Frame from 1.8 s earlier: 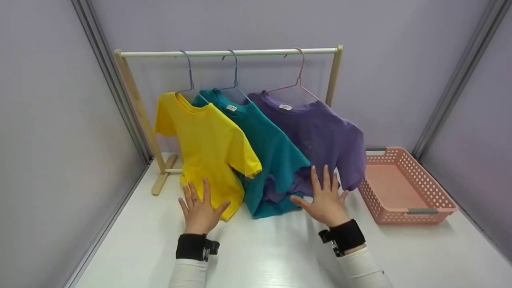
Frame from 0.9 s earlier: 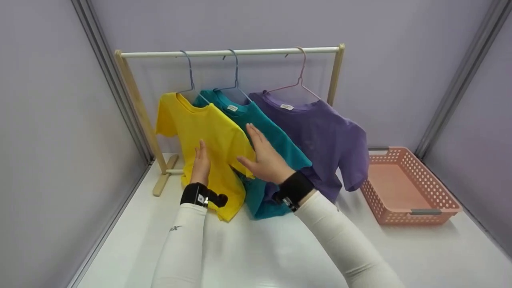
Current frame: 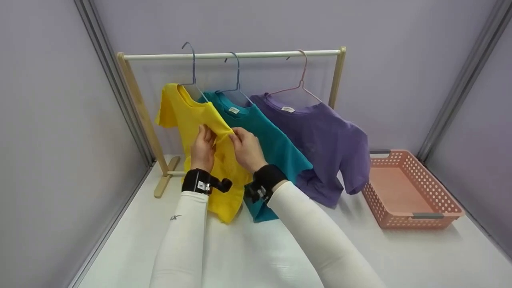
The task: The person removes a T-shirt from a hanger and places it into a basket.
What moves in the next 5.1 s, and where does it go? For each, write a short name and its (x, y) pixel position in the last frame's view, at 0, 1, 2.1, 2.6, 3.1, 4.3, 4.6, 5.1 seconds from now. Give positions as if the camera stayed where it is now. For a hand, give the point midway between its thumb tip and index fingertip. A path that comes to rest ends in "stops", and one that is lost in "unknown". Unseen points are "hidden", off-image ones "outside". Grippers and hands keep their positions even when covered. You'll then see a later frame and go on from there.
yellow T-shirt: (205, 144) (238, 177) (279, 231) (274, 237) (266, 241) (277, 230) stops
blue wire hanger: (194, 86) (236, 108) (274, 187) (287, 199) (289, 212) (304, 201) (304, 194) (319, 169)
left hand: (206, 123) (234, 166) (226, 202) (235, 205) (241, 210) (226, 196) (225, 197) (232, 203)
right hand: (230, 132) (312, 157) (335, 198) (296, 195) (283, 212) (309, 201) (314, 197) (338, 176)

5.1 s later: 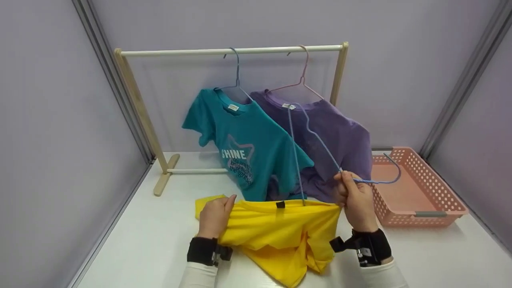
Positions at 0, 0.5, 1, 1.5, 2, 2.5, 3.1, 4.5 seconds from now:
yellow T-shirt: (274, 232) (269, 237) (262, 239) (262, 239) (262, 239) (262, 239) (252, 236) (264, 240)
blue wire hanger: (320, 168) (357, 167) (360, 175) (344, 193) (324, 189) (272, 163) (194, 141) (174, 147)
left hand: (232, 202) (234, 208) (263, 198) (293, 222) (270, 212) (230, 198) (182, 189) (178, 187)
right hand: (340, 174) (373, 181) (361, 189) (333, 197) (309, 190) (309, 189) (272, 242) (272, 249)

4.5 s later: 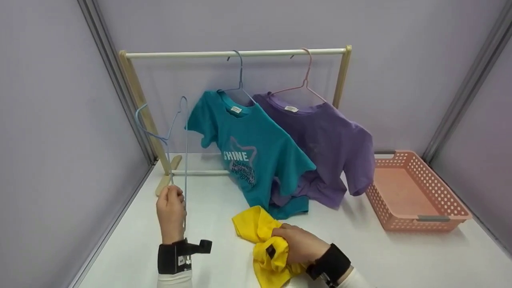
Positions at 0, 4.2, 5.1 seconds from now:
yellow T-shirt: (266, 242) (393, 188) (403, 191)
blue wire hanger: (177, 148) (157, 109) (166, 109)
left hand: (180, 189) (168, 138) (183, 162)
right hand: (274, 251) (392, 172) (316, 140)

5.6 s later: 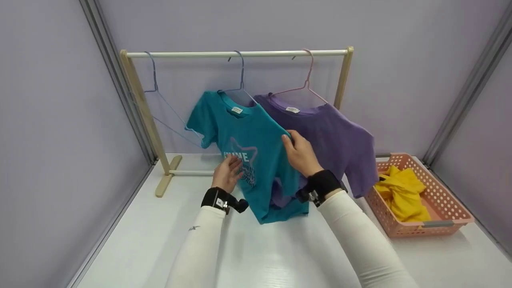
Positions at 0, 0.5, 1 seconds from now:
teal T-shirt: (254, 152) (257, 152) (268, 148)
blue wire hanger: (242, 90) (239, 91) (258, 88)
left hand: (234, 154) (246, 131) (257, 136)
right hand: (283, 133) (276, 137) (302, 146)

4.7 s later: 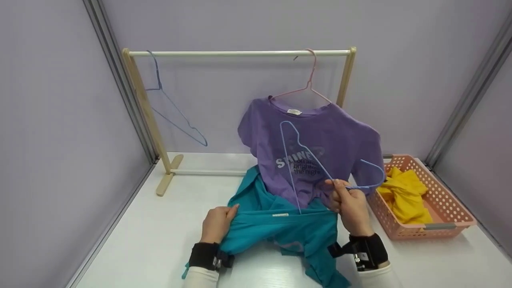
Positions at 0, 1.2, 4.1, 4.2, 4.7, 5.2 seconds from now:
teal T-shirt: (280, 226) (278, 232) (288, 234) (289, 234) (300, 238) hidden
blue wire hanger: (314, 180) (390, 197) (228, 159) (228, 159) (230, 160) hidden
left hand: (235, 212) (282, 213) (214, 195) (214, 195) (220, 196) unknown
right hand: (330, 180) (370, 192) unknown

